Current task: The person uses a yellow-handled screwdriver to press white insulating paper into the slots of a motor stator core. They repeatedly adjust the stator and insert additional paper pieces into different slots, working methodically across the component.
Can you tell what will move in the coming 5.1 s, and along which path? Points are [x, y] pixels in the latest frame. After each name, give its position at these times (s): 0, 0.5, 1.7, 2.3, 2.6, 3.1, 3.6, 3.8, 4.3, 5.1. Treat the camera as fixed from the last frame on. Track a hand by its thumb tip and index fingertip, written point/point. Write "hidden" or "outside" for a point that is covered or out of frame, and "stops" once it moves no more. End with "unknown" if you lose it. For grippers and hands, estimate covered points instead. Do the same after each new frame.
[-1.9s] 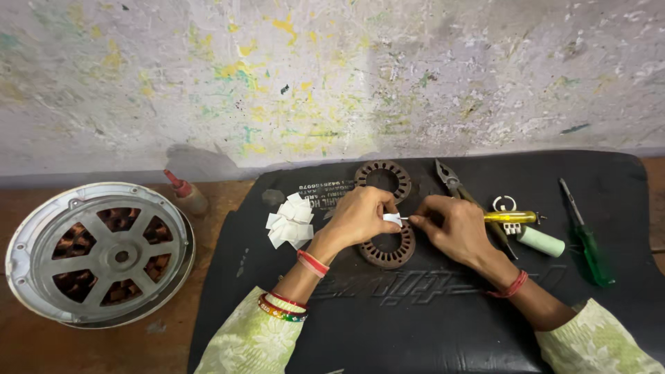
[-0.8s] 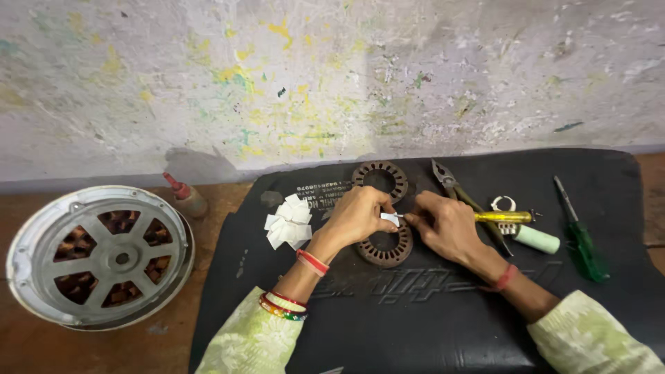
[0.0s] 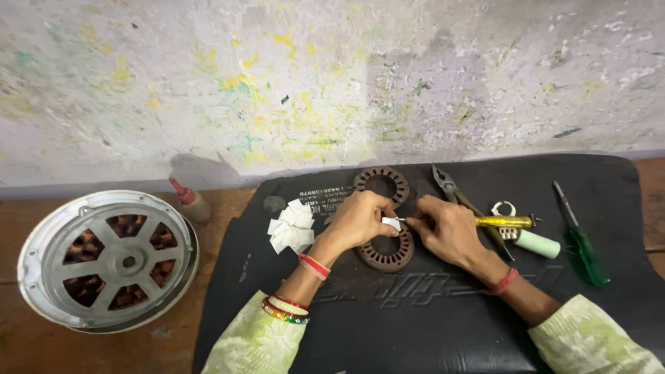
left hand: [395, 235]/[391, 217] [396, 235]/[391, 218] [396, 236]/[392, 218] [397, 236]/[393, 218] [397, 235]/[393, 217] [397, 235]/[393, 217] [396, 225]/[393, 215] [396, 213]/[390, 208] [395, 211]/[392, 207] [389, 214]/[386, 207]

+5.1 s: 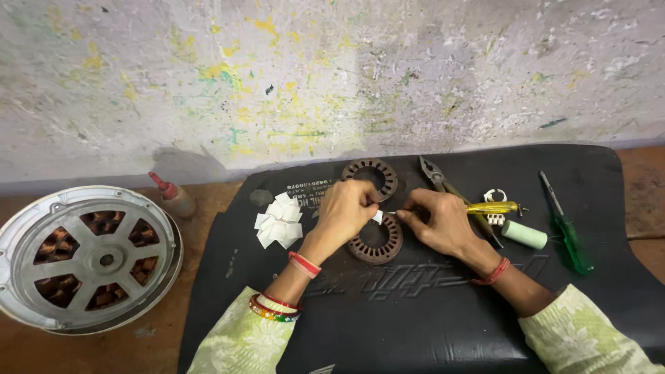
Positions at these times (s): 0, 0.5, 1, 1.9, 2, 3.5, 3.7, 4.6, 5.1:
left hand: [377, 206]/[374, 200] [379, 206]/[380, 201] [387, 223]/[384, 208] stops

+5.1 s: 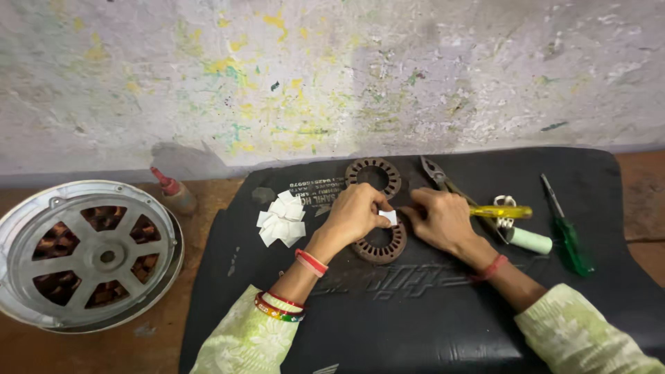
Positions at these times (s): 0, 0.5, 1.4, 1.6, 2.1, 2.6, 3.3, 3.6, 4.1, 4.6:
small white insulating paper piece: [388, 217] [384, 206] [398, 199] [397, 194] [400, 192] [402, 192] [403, 196] [401, 194] [402, 193] [406, 186]
left hand: [390, 226]/[388, 210] [387, 201]/[388, 196] [392, 208]/[394, 197] [393, 204]/[393, 194] [394, 204]/[397, 192] [396, 202]/[397, 195] [397, 200]/[398, 197] [394, 198]/[392, 193] [397, 200]/[393, 192] [364, 178]/[339, 160]
right hand: [406, 209]/[421, 210] [400, 220]/[400, 190] [399, 216]/[406, 191] [400, 216]/[405, 185] [409, 204]/[408, 194] [412, 204]/[408, 193] [411, 200]/[412, 193] [406, 201]/[402, 189] [413, 195]/[410, 190] [417, 187]/[415, 187]

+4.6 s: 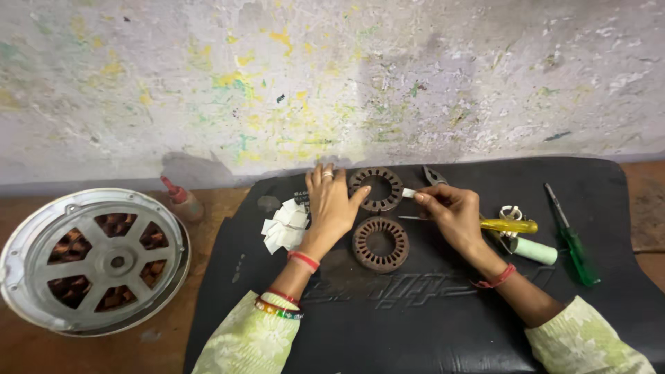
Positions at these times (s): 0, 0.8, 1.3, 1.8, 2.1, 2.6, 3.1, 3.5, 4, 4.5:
small white insulating paper piece: [408, 193] [401, 194] [398, 194] [396, 198] [396, 199] [394, 201] [395, 203] stops
dark slotted stator core: [375, 189] [379, 188] [367, 175] [374, 173] stops
left hand: [368, 186]/[343, 167] [368, 186]/[357, 170] [367, 180]/[358, 159] [377, 180]/[372, 172] [376, 180]/[371, 176] [380, 190]/[367, 157] [395, 213]/[392, 196] [392, 206]/[388, 198] stops
right hand: [420, 195]/[418, 194] [411, 197]/[412, 196] [407, 198]/[408, 197] [405, 201]/[407, 199] [405, 201]/[406, 197] [405, 203]/[405, 199] [407, 203]/[405, 198] [405, 205]/[402, 198] [403, 210]/[403, 196] [399, 217]/[399, 198]

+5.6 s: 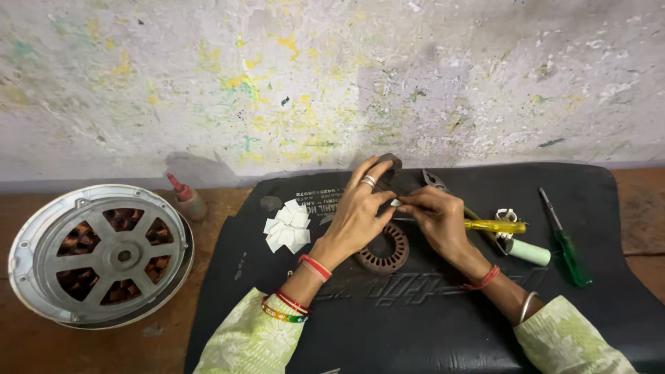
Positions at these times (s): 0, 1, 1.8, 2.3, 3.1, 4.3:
small white insulating paper piece: [396, 203] [395, 196] [385, 194] [382, 194] hidden [381, 197]
left hand: [393, 207]/[392, 196] [373, 195]/[366, 160] [372, 199]/[373, 187] stops
right hand: [403, 208]/[403, 197] [402, 199]/[402, 193] [391, 197]/[391, 190] [388, 195]/[390, 190] [386, 198]/[388, 191] [388, 198]/[399, 191]

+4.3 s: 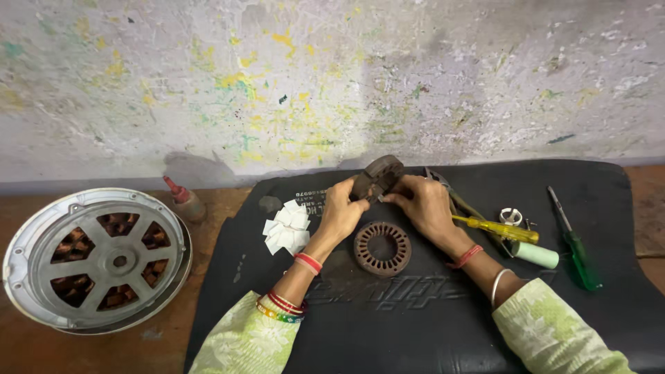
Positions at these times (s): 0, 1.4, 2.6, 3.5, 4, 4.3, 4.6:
left hand: [367, 203]/[370, 182] [367, 202]/[368, 184] [365, 199]/[363, 174] [359, 205]/[365, 180] [357, 203]/[361, 175] [318, 194]/[320, 189] [292, 191]/[291, 190]

